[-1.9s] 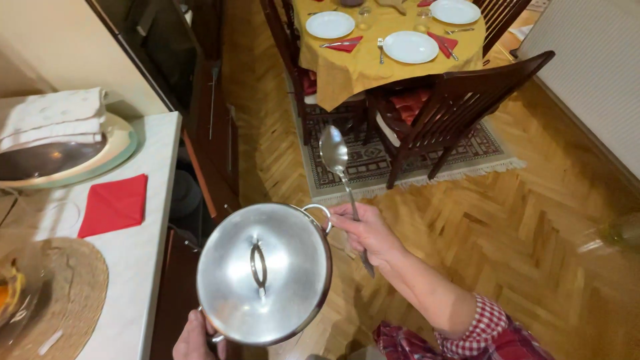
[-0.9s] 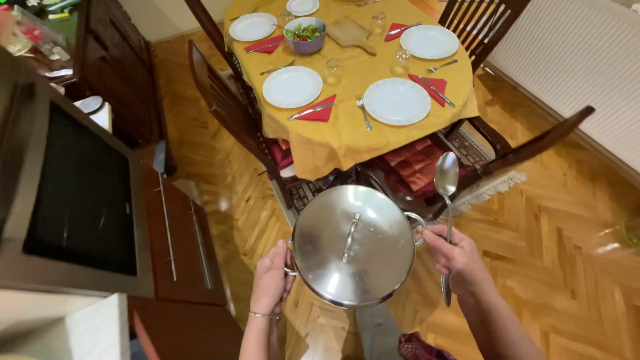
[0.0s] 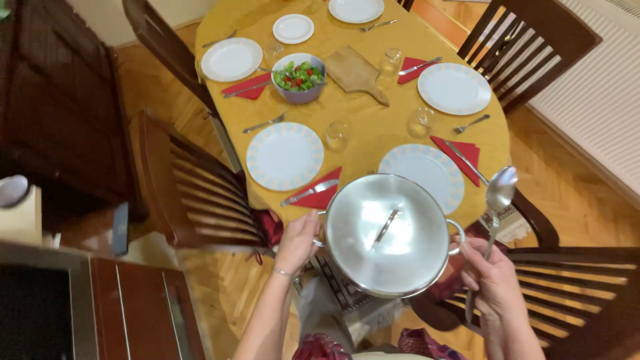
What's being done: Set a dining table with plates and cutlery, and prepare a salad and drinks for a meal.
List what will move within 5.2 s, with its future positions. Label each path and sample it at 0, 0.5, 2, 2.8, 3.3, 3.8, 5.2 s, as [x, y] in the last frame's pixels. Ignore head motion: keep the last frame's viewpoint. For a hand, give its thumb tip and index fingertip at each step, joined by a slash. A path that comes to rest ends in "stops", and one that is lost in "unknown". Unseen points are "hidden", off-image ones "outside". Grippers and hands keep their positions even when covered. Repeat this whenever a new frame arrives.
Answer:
lidded steel cooking pot: [386, 235] [362, 146] [363, 52] [355, 51] stops
large steel serving spoon: [491, 235] [441, 167] [405, 75] [393, 71] [395, 57] [375, 57] [377, 62]
left hand: [313, 210]/[312, 235] [311, 105]/[302, 122] [341, 4]/[338, 34] [334, 10]/[333, 32] [350, 34]/[349, 31] [366, 74]/[362, 80] [369, 79]/[362, 86]
right hand: [460, 246]/[460, 245] [418, 173]/[420, 173] [389, 74]/[393, 77] [380, 70]/[382, 74] [390, 58]/[386, 57] [382, 59]/[375, 63] [374, 71]/[372, 74]

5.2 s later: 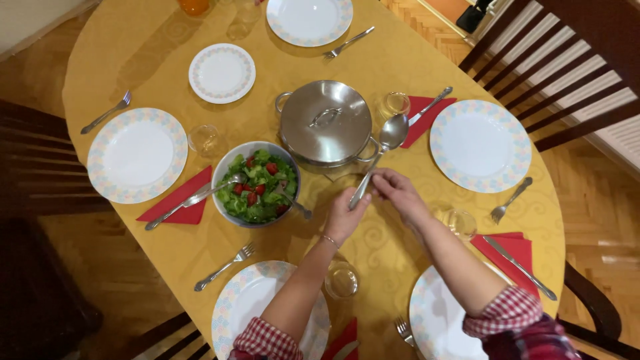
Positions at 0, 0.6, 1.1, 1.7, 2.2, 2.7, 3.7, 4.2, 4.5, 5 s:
large steel serving spoon: [376, 160] [374, 148] [367, 150] [366, 149] [368, 147] [368, 147] [368, 147] hidden hidden hidden
left hand: [371, 196]/[360, 204] [345, 181]/[349, 182] [335, 184]/[342, 190] [335, 182]/[341, 190] [333, 219]/[340, 226] [382, 348]/[359, 340] outside unknown
right hand: [375, 176]/[369, 174] [368, 174]/[363, 171] [382, 158]/[380, 154] [377, 141]/[372, 143] [397, 180]/[393, 178] [413, 359]/[407, 356] outside outside outside outside

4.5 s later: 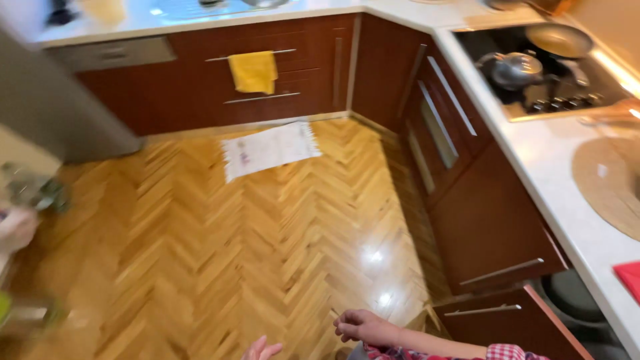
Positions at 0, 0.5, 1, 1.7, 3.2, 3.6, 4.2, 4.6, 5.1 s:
small steel lidded pot with saucer: hidden outside outside outside outside outside [443, 1] stops
right hand: [338, 328]/[337, 330] [342, 246]/[340, 248] [342, 188]/[340, 190] [376, 95]/[374, 100] outside outside [454, 4]/[455, 5] outside outside

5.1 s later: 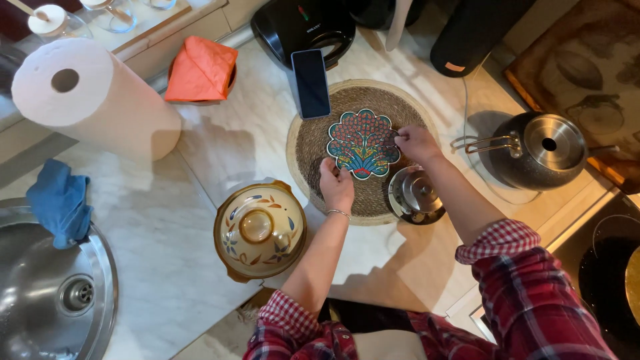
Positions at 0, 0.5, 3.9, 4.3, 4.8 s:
colorful scalloped ceramic trivet: [363, 144] [366, 139] outside outside outside
left hand: [344, 167]/[329, 158] [346, 169]/[332, 159] outside outside outside
right hand: [396, 137]/[401, 132] [392, 124]/[398, 128] outside outside outside

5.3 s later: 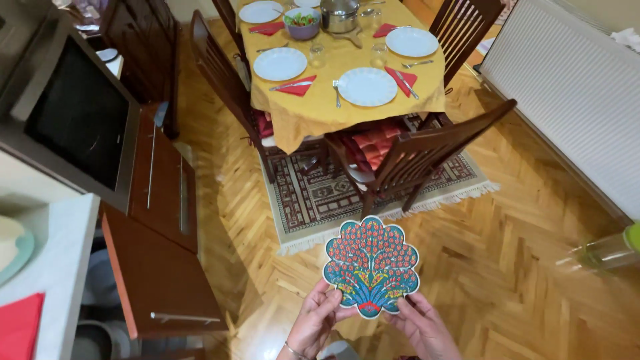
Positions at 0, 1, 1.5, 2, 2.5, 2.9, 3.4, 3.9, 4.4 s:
colorful scalloped ceramic trivet: [371, 266] [339, 89] [326, 50] [324, 25] [346, 29] [343, 40] [332, 42] [331, 46] [330, 47]
left hand: [343, 293]/[347, 275] [320, 104]/[323, 102] [309, 61]/[313, 62] [308, 35]/[314, 38] [307, 28]/[311, 29] [305, 23]/[310, 26] [303, 23]/[307, 25] [303, 26]/[307, 28] [302, 28]/[306, 31]
right hand: [401, 303]/[396, 290] [355, 113]/[351, 113] [337, 75]/[339, 74] [335, 50]/[335, 53] [354, 44]/[353, 45] [350, 54]/[350, 53] [338, 56]/[338, 54] [337, 61]/[337, 60] [337, 61]/[337, 61]

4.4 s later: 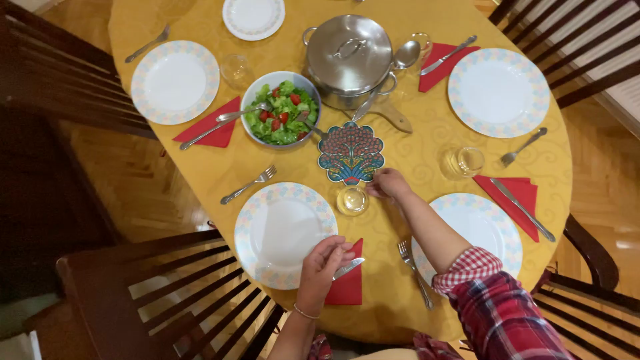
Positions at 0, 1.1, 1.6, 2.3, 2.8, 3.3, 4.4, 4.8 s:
left hand: [341, 249]/[346, 241] [342, 272]/[342, 267] [420, 300]/[421, 290] outside outside outside outside outside
right hand: [373, 178]/[373, 177] [439, 328]/[431, 316] outside outside outside outside outside outside

